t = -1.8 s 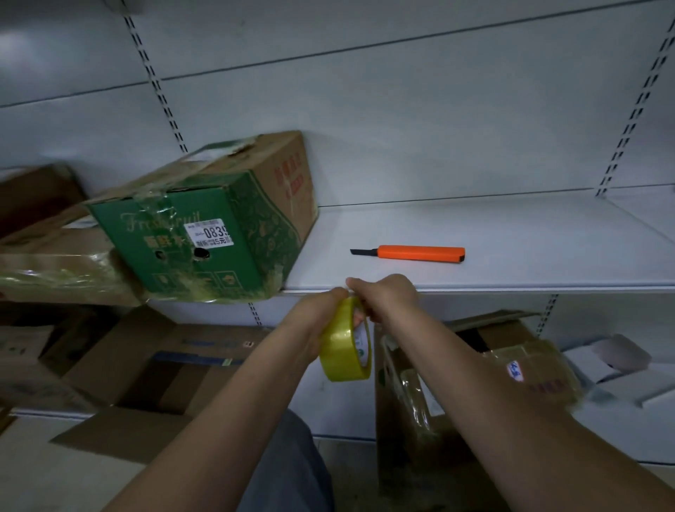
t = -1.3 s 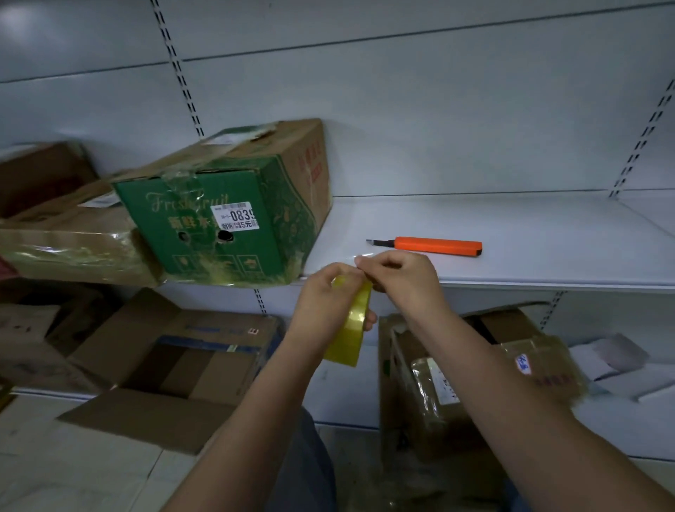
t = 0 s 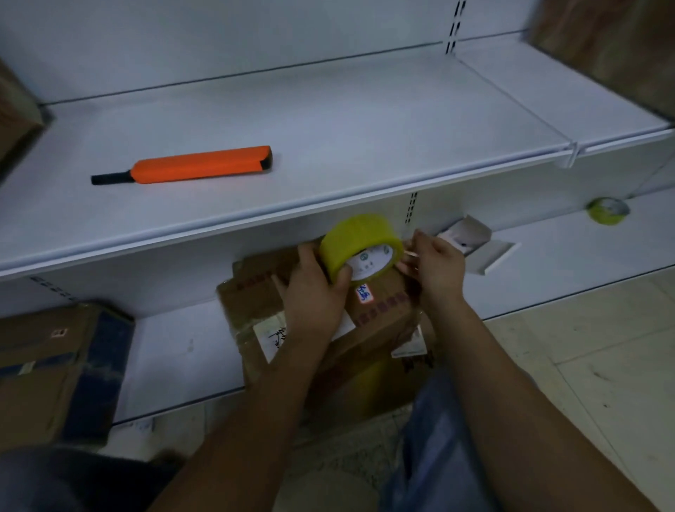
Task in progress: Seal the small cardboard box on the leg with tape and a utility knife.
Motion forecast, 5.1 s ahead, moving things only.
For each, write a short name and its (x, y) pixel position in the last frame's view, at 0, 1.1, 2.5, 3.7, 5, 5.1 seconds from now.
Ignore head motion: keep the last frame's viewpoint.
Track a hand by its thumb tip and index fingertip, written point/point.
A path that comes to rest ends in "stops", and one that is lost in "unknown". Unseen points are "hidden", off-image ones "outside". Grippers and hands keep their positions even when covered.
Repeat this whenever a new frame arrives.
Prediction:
yellowish roll of clear packing tape: (362, 249) (357, 266) (221, 379) (304, 391) (297, 382) (290, 387)
orange utility knife: (190, 166) (190, 166) (190, 166) (190, 166) (338, 364) (366, 366)
small brown cardboard box with white labels: (327, 317) (332, 308) (313, 313) (323, 286) (341, 271) (341, 271)
left hand: (344, 264)/(320, 256) (344, 284)/(320, 283) (196, 423)/(222, 340) (303, 364)/(299, 349) (308, 353)/(309, 356) (303, 351)/(303, 355)
right hand: (416, 234)/(407, 248) (420, 241)/(413, 243) (387, 236)/(394, 253) (325, 333)/(292, 300) (359, 378)/(336, 339) (385, 387)/(360, 342)

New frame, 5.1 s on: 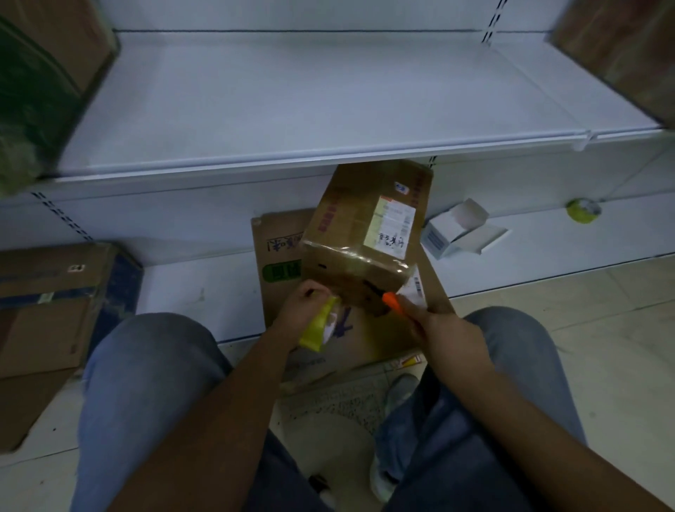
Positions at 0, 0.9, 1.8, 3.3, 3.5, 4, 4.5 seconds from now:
yellowish roll of clear packing tape: (320, 322) (347, 326) (300, 248) (335, 269) (336, 269) (334, 264) (317, 276)
orange utility knife: (393, 304) (402, 264) (490, 257) (474, 221) (482, 226) (370, 237) (370, 269)
small brown cardboard box with white labels: (367, 227) (367, 227) (367, 227) (398, 217) (403, 219) (405, 213) (381, 227)
left hand: (332, 293)/(333, 296) (372, 325)/(371, 296) (321, 260)/(303, 248) (355, 264)/(336, 251) (355, 261)/(348, 263) (349, 270)/(342, 244) (340, 262)/(340, 268)
right hand: (408, 322)/(392, 283) (372, 290)/(379, 289) (454, 269)/(458, 274) (464, 223)/(456, 248) (469, 236)/(473, 248) (363, 246)/(383, 217) (361, 288)/(366, 299)

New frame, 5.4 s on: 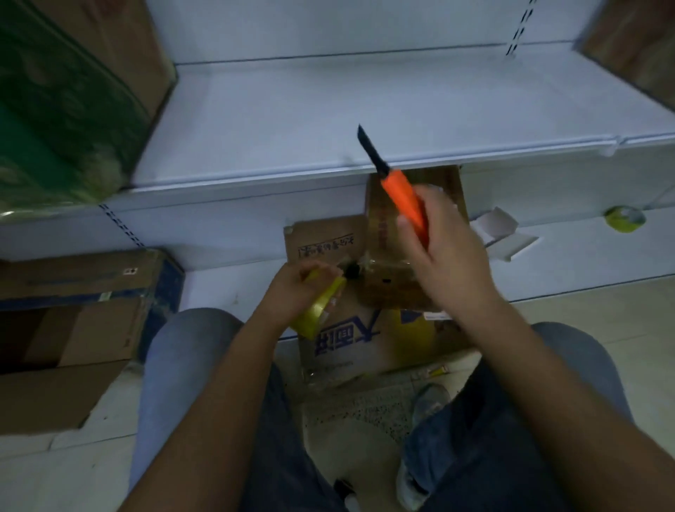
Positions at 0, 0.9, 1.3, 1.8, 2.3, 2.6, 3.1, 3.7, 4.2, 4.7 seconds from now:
yellowish roll of clear packing tape: (319, 303) (264, 295) (242, 245) (240, 233) (235, 233) stops
orange utility knife: (402, 198) (374, 119) stops
small brown cardboard box with white labels: (406, 241) (406, 241) (406, 241) (406, 241) (429, 240) (429, 234) (425, 231) (410, 308) (413, 308) (390, 291)
left hand: (338, 267)/(341, 275) (262, 262)/(266, 255) (225, 179)/(228, 194) (210, 157)/(221, 191) (370, 268)/(385, 262) (375, 254)/(382, 277) (378, 239)/(378, 251) (346, 272)/(348, 292) (336, 261)/(340, 260) (341, 275)/(320, 275)
right hand: (397, 214)/(403, 192) (252, 226)/(254, 232) (204, 148)/(213, 153) (263, 138)/(242, 126) (471, 271)/(460, 277) (473, 258)/(467, 268) (468, 247)/(458, 270) (454, 290)/(460, 318) (483, 266)/(459, 269) (446, 266)/(437, 262)

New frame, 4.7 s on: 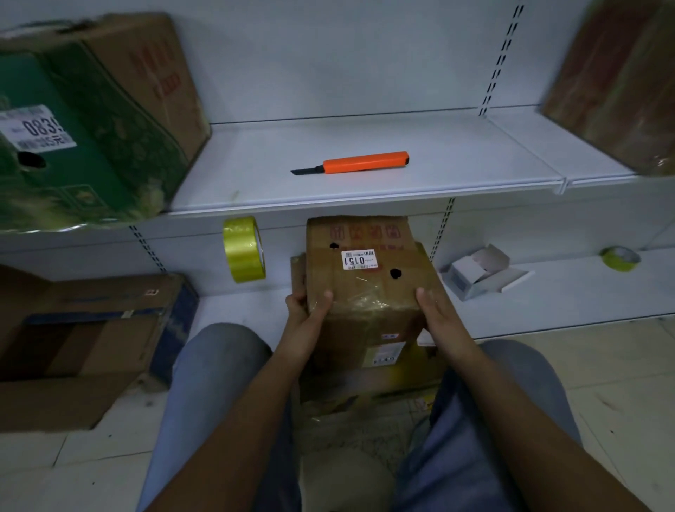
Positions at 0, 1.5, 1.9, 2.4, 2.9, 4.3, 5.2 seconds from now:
yellowish roll of clear packing tape: (244, 249) (232, 256) (262, 248) (262, 268) (269, 282) (319, 281) (316, 294)
orange utility knife: (358, 164) (358, 164) (358, 164) (358, 164) (358, 164) (358, 164) (341, 193)
small brown cardboard box with white labels: (364, 293) (357, 265) (357, 265) (357, 265) (357, 265) (358, 245) (345, 255)
left hand: (329, 286)/(314, 289) (227, 206)/(226, 222) (244, 188)/(243, 200) (288, 215)/(279, 207) (290, 275)/(274, 262) (327, 263)/(321, 262) (331, 270)/(332, 274)
right hand: (419, 280)/(415, 279) (306, 194)/(294, 194) (244, 151)/(260, 200) (291, 187)/(281, 200) (457, 248)/(446, 254) (344, 259)/(332, 233) (343, 204)/(353, 197)

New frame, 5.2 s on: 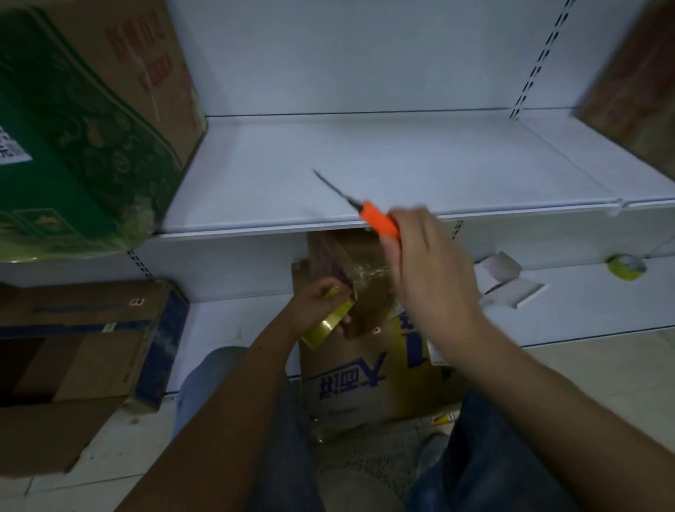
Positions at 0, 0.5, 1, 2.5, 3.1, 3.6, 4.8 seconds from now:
yellowish roll of clear packing tape: (328, 318) (321, 320) (312, 326) (297, 323) (263, 313) (255, 296) (251, 269)
orange utility knife: (378, 220) (369, 261) (350, 298) (342, 235) (370, 183) stops
small brown cardboard box with white labels: (364, 277) (372, 273) (370, 281) (370, 281) (370, 281) (370, 281) (388, 275)
left hand: (348, 294)/(348, 297) (343, 295)/(340, 298) (333, 296)/(335, 302) (292, 286)/(309, 289) (252, 267)/(271, 268) (253, 244)/(257, 243) (240, 240)/(210, 234)
right hand: (381, 234)/(390, 222) (355, 268)/(373, 239) (351, 306)/(359, 301) (346, 249)/(346, 226) (247, 223)/(258, 220) (252, 217)/(256, 222) (426, 295)/(418, 278)

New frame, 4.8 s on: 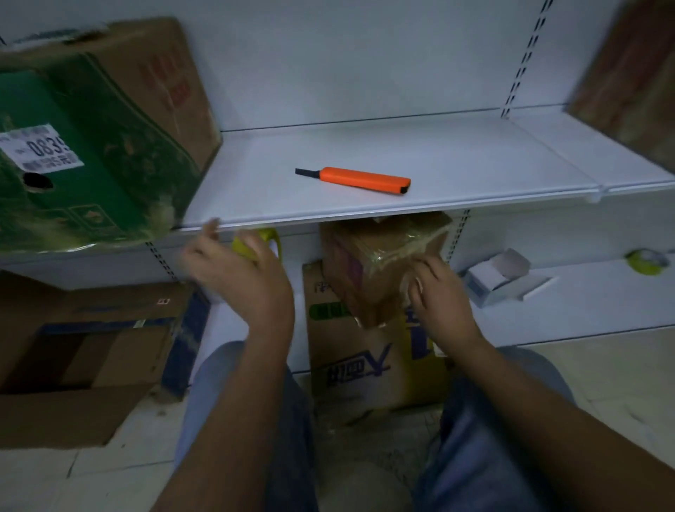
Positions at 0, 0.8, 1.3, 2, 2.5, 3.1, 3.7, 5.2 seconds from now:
small brown cardboard box with white labels: (380, 264) (383, 258) (398, 280) (376, 322) (362, 303) (300, 313) (231, 323) (192, 345)
left hand: (241, 229)/(218, 225) (366, 247)/(334, 231) (361, 292)/(333, 271) (345, 286)/(320, 260) (346, 308)/(312, 298) (264, 314)/(254, 317) (207, 341)/(188, 339) (71, 363)/(91, 372)
right hand: (417, 281)/(409, 266) (399, 236)/(434, 219) (436, 286)/(467, 266) (437, 275)/(442, 263) (405, 287)/(401, 313) (320, 316)/(332, 298) (240, 346)/(259, 306) (176, 348)/(164, 314)

